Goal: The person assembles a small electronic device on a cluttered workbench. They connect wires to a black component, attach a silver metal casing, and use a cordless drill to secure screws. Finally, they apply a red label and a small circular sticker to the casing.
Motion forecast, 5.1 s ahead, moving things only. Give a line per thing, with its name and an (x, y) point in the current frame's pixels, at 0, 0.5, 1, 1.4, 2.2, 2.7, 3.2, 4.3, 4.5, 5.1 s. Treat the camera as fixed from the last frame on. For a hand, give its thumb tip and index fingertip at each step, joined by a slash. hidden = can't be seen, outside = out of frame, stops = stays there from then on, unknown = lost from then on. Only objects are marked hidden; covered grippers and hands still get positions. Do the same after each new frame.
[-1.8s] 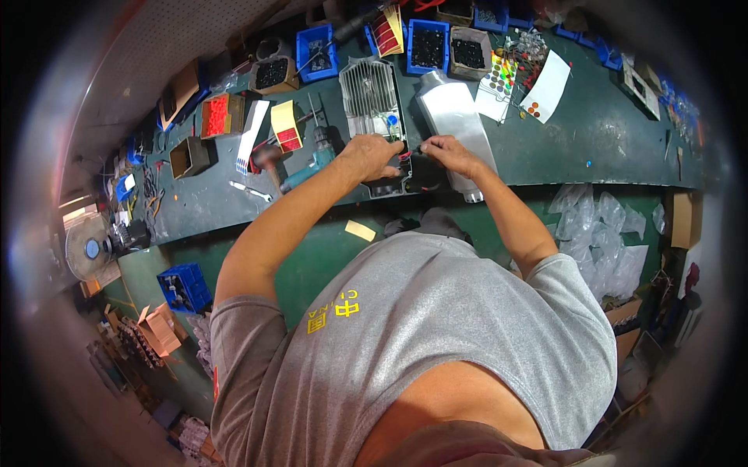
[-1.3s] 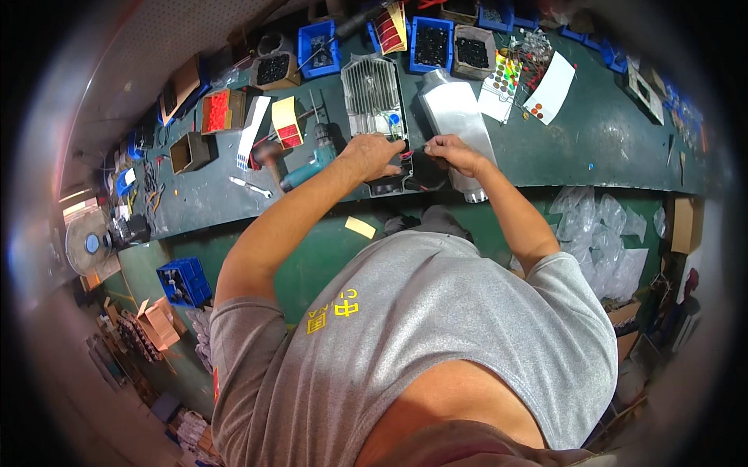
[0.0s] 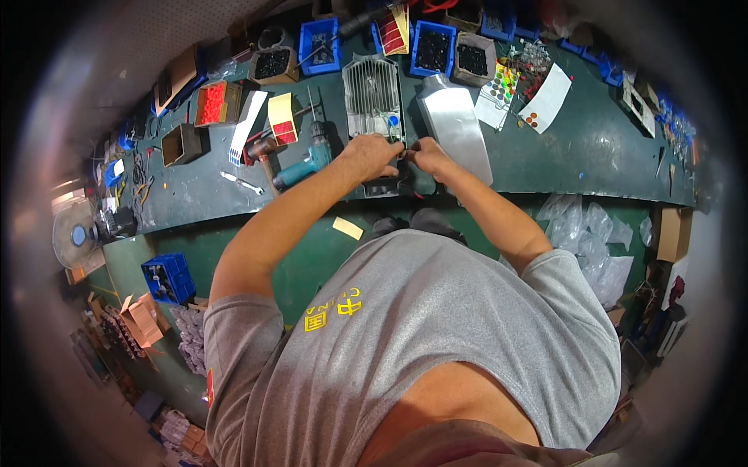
left hand: (394, 174)/(392, 152) (394, 173)/(394, 151) (395, 172)/(396, 149) (381, 178)/(382, 151) (307, 159)/(305, 150) (299, 162)/(298, 154) (283, 244)/(282, 238) (174, 82)/(167, 93) (177, 79)/(168, 90) (172, 79)/(158, 87)
right hand: (402, 154)/(410, 154) (404, 153)/(412, 157) (405, 152)/(412, 158) (424, 147)/(423, 143) (348, 104)/(351, 76) (360, 105)/(359, 75) (356, 100)/(354, 71) (375, 109)/(373, 72) unknown

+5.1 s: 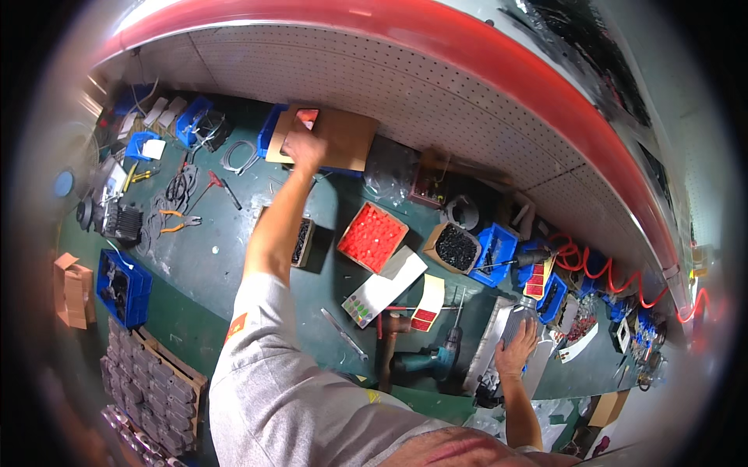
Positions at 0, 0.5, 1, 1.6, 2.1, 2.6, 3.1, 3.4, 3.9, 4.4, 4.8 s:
teal cordless drill: (442, 361) (442, 361) (442, 361) (442, 361) (442, 361) (442, 361) (442, 361) (442, 361) (442, 361) (432, 367) (422, 399)
left hand: (317, 131)/(290, 121) (405, 360)/(407, 352) (395, 374)/(394, 362) (404, 368)/(408, 350) (404, 381)/(403, 373) (424, 397)/(421, 391) (421, 398)/(419, 390) (419, 402)/(416, 390) (411, 358)/(421, 335) (415, 376)/(422, 356) (421, 403)/(417, 395)
right hand: (505, 337)/(526, 315) (504, 336)/(525, 314) (503, 335)/(523, 321) (516, 421)/(516, 418) (534, 377)/(533, 374) (557, 328)/(557, 325) (556, 308)/(558, 304) (551, 304)/(552, 299) (532, 330)/(535, 325) (546, 322)/(548, 319) (548, 306)/(551, 302)

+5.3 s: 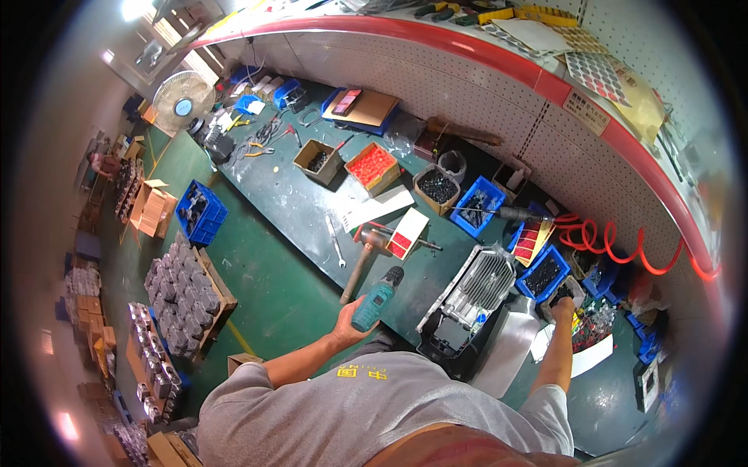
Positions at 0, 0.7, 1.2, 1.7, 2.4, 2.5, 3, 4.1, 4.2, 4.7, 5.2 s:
teal cordless drill: (376, 301) (389, 289) (392, 293) (393, 293) (379, 293) (380, 296) (424, 313) (466, 320) (468, 316) (414, 289) (402, 293)
small black screw: hidden (509, 302) (490, 307) (488, 309) (460, 321) (459, 322) hidden hidden hidden hidden hidden
left hand: (378, 319)/(373, 300) (398, 309)/(400, 291) (397, 312)/(398, 306) (394, 312)/(397, 308) (378, 314)/(382, 304) (379, 317)/(385, 305) (410, 329)/(416, 308) (449, 343)/(454, 317) (450, 341)/(455, 313) (398, 298)/(407, 276) (392, 298)/(405, 280)
right hand: (557, 305)/(558, 305) (517, 298)/(519, 295) (491, 313)/(495, 306) (490, 314)/(493, 307) (464, 328)/(466, 316) (464, 331)/(465, 317) (448, 345)/(446, 335) (439, 347)/(442, 338) (440, 347)/(443, 339) (484, 357)/(481, 350) (478, 363)/(474, 356)

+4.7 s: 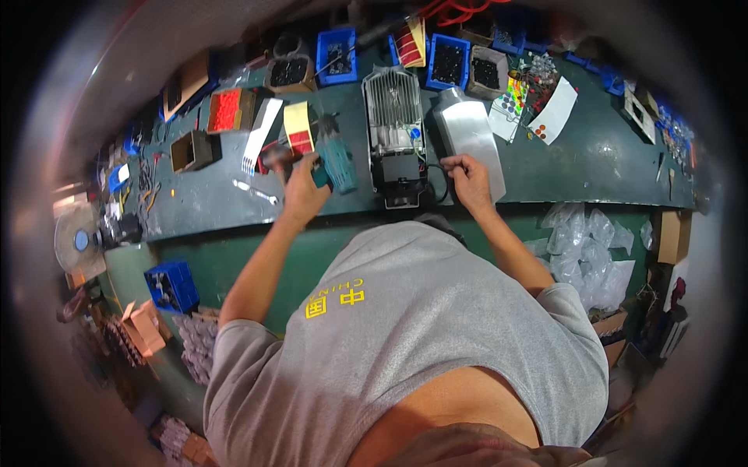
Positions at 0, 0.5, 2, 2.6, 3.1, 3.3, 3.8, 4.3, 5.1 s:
left hand: (330, 182)/(319, 157) (337, 188)/(333, 164) (246, 117)/(246, 118) (274, 107)/(273, 103) (335, 138)/(337, 130) (352, 135)/(356, 128) (387, 138)/(389, 129) (389, 144)/(390, 136) (390, 151)/(389, 147)
right hand: (454, 167)/(446, 163) (454, 177)/(445, 173) (464, 166)/(461, 157) (374, 112)/(370, 114) (349, 127)/(343, 127) (363, 126)/(357, 125) (394, 127)/(395, 129) (394, 135)/(398, 138) (397, 145)/(398, 151)

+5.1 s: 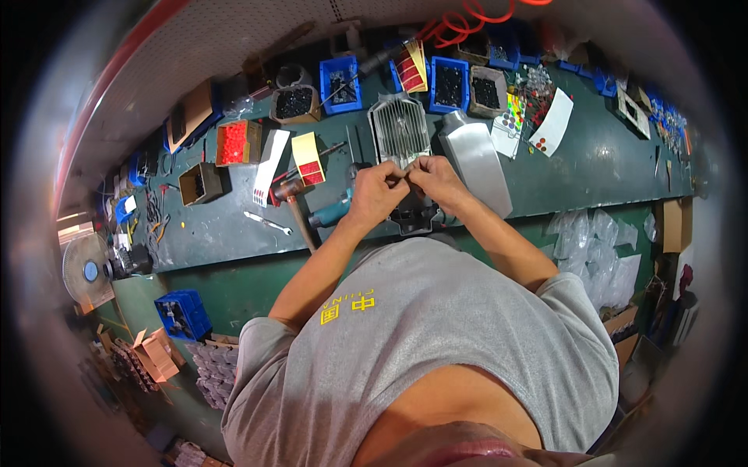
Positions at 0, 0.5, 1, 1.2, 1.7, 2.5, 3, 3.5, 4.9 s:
small red cap: hidden (404, 179) (394, 160) (390, 153) (373, 122) hidden hidden (374, 118) (374, 118)
small red cap: hidden hidden hidden hidden hidden (413, 142) (414, 141) (407, 143) (418, 157)
left hand: (402, 181)/(401, 178) (398, 177)/(400, 175) (396, 169)/(397, 172) (389, 153)/(388, 156) (372, 120)/(372, 125) (378, 119)/(367, 124) (382, 128)/(378, 122) (408, 150)/(406, 142) (421, 165)/(418, 159)
right hand: (409, 176)/(410, 180) (410, 175)/(408, 179) (405, 168)/(406, 172) (395, 149)/(395, 152) (377, 124)/(374, 122) (410, 115)/(399, 118) (431, 111)/(409, 121) (421, 136)/(411, 137) (426, 157)/(429, 154)

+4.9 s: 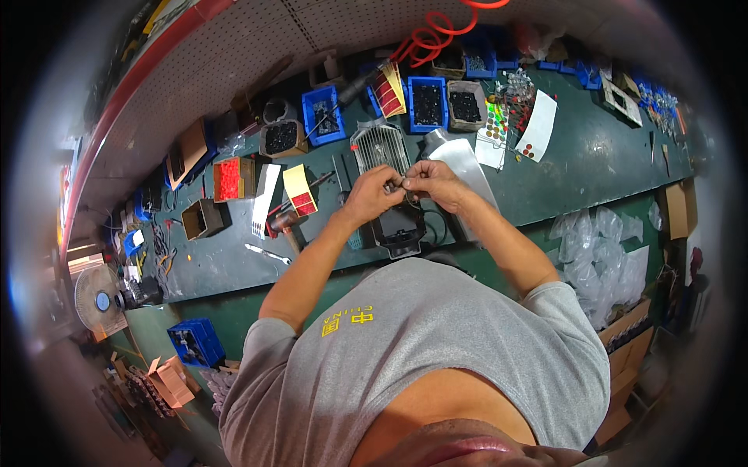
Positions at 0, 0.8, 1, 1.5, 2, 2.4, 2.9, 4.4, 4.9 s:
silver metal casing cover: (464, 179) (464, 179) (464, 179) (464, 179) (464, 179) (472, 188) (492, 181) (398, 198) (396, 195)
small red cap: (403, 180) (398, 138) (401, 137) (408, 135) (393, 134) (380, 134) hidden hidden hidden
left hand: (402, 190)/(399, 184) (392, 143)/(397, 140) (377, 161)/(381, 154) (357, 202)/(363, 194) (438, 130)/(432, 117) (439, 134)/(428, 128) (445, 120)/(441, 109) (376, 106)/(371, 100) (380, 108)/(376, 106)
right hand: (406, 182)/(409, 178) (399, 134)/(401, 133) (400, 135)/(402, 135) (408, 137)/(411, 139) (506, 241)/(508, 241) (492, 240)/(488, 241) (499, 236)/(502, 233) (405, 250)/(408, 248) (401, 254)/(403, 251)

